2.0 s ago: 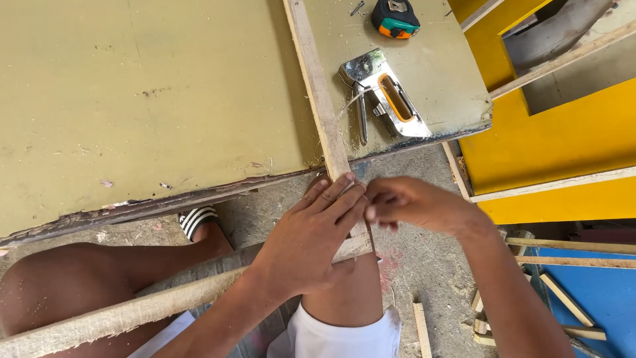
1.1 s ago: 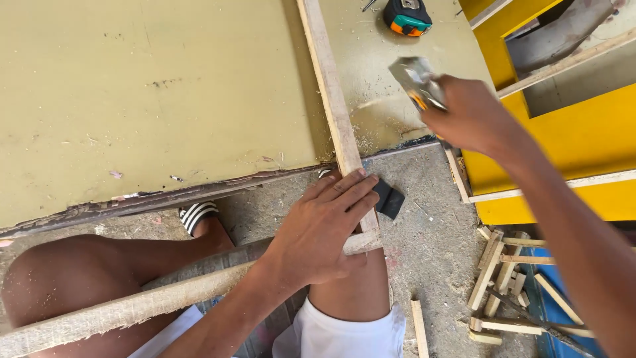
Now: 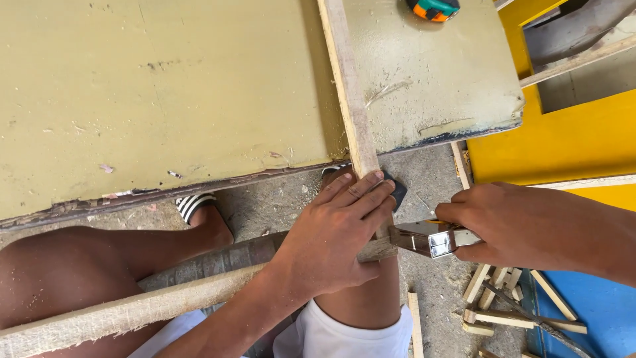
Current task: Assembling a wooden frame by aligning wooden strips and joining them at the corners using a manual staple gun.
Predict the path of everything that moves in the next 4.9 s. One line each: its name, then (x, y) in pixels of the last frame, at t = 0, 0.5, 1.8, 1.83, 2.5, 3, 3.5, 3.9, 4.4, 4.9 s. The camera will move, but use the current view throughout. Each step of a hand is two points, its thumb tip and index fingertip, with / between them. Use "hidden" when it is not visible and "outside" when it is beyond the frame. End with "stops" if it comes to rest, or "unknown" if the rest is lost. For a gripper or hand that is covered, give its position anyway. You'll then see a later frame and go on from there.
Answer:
chrome staple gun with orange grip: (429, 238) (426, 239) (424, 239) (424, 242) (417, 242) (421, 242) (415, 241) (450, 219) (441, 237) (432, 236)
right hand: (456, 253)/(448, 235) (445, 253)/(447, 230) (432, 258)/(458, 236) (433, 257)/(454, 234) (430, 263)/(451, 248) (442, 260)/(447, 251) (427, 261)/(440, 248) (452, 243)/(475, 232) (466, 260)/(450, 228) (466, 255)/(458, 236)

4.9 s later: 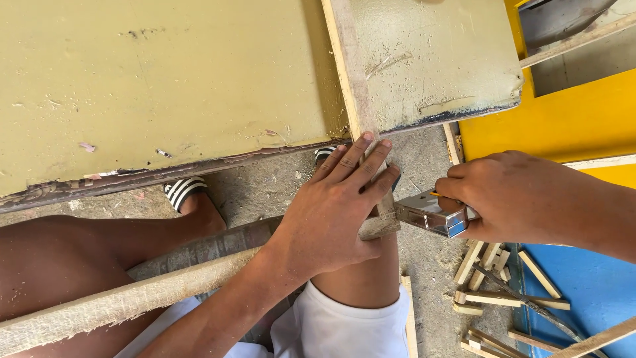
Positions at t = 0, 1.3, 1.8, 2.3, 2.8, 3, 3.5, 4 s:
chrome staple gun with orange grip: (435, 214) (480, 305) (481, 304) (476, 257) (451, 251) (442, 241) (436, 244) (444, 222)
wooden strip frame: (360, 119) (381, 148) (430, 163) (397, 171) (347, 182) (349, 184) (355, 185) (357, 184)
left hand: (379, 248)/(396, 171) (396, 250)/(366, 214) (451, 268)/(413, 246) (425, 270)/(378, 252) (348, 246)/(347, 250) (351, 244)/(350, 229) (356, 235)/(356, 226) (357, 230)/(357, 223)
right hand: (468, 233)/(461, 214) (473, 321)/(481, 300) (467, 317)/(467, 322) (494, 280)/(497, 273) (454, 231)/(480, 231) (446, 245)/(466, 226) (437, 260)/(447, 233) (442, 240)/(457, 222)

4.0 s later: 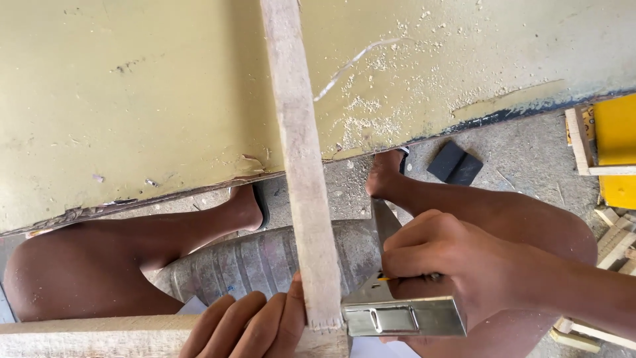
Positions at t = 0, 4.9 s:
chrome staple gun with orange grip: (401, 310) (371, 298)
right hand: (382, 342)/(429, 310) (377, 277)/(424, 278)

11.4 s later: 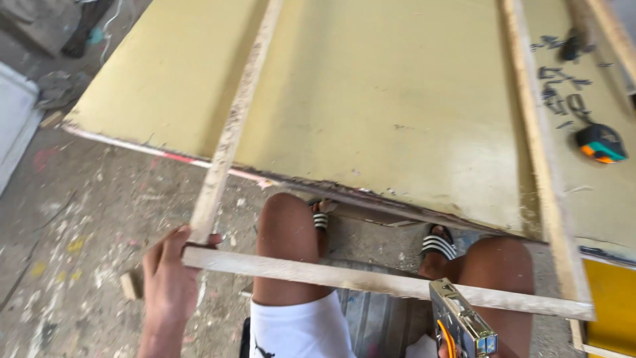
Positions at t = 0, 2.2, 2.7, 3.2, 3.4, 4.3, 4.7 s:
chrome staple gun with orange grip: hidden hidden hidden (384, 341) (326, 326) (323, 321) (328, 321)
wooden strip frame: (348, 278) (314, 308) (304, 312) (294, 316) (270, 260) (263, 262) (258, 261)
left hand: (184, 234)/(203, 233) (250, 295)/(257, 300) (253, 295)/(258, 300) (260, 301)/(264, 306) (258, 302)/(263, 306) (257, 304)/(258, 307) (254, 302)/(252, 308)

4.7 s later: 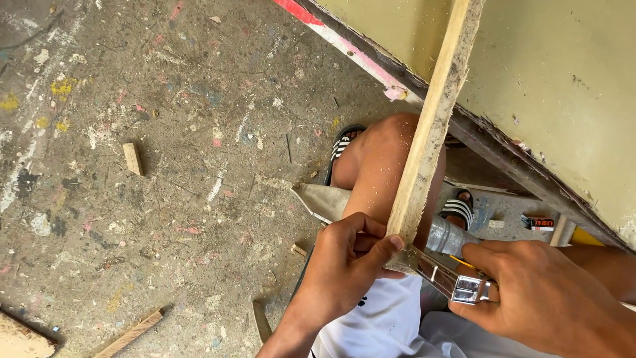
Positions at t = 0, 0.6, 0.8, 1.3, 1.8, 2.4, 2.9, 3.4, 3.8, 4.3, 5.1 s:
chrome staple gun with orange grip: (452, 277) (507, 276) (520, 297) (479, 294) (464, 300) (469, 300) (467, 297) (471, 291) (472, 297) (474, 294) (469, 301)
wooden strip frame: (412, 194) (413, 196) (420, 195) (444, 206) (436, 208) (432, 207) (434, 207) (439, 211) (437, 210) stops
left hand: (399, 242)/(390, 246) (398, 237)/(377, 267) (404, 242)/(375, 268) (431, 260)/(415, 283) (421, 255)/(393, 285) (417, 252)/(386, 279) (419, 255)/(387, 281) (422, 255)/(389, 281) (422, 256)/(390, 281) (422, 250)/(395, 276) (421, 251)/(391, 279)
right hand: (454, 305)/(470, 281) (512, 300)/(511, 290) (526, 317)/(517, 299) (512, 330)/(500, 290) (497, 337)/(495, 297) (486, 315)/(499, 303) (509, 321)/(508, 303) (504, 320)/(515, 300) (492, 323)/(505, 301) (492, 310)/(509, 298) (496, 335)/(496, 312)

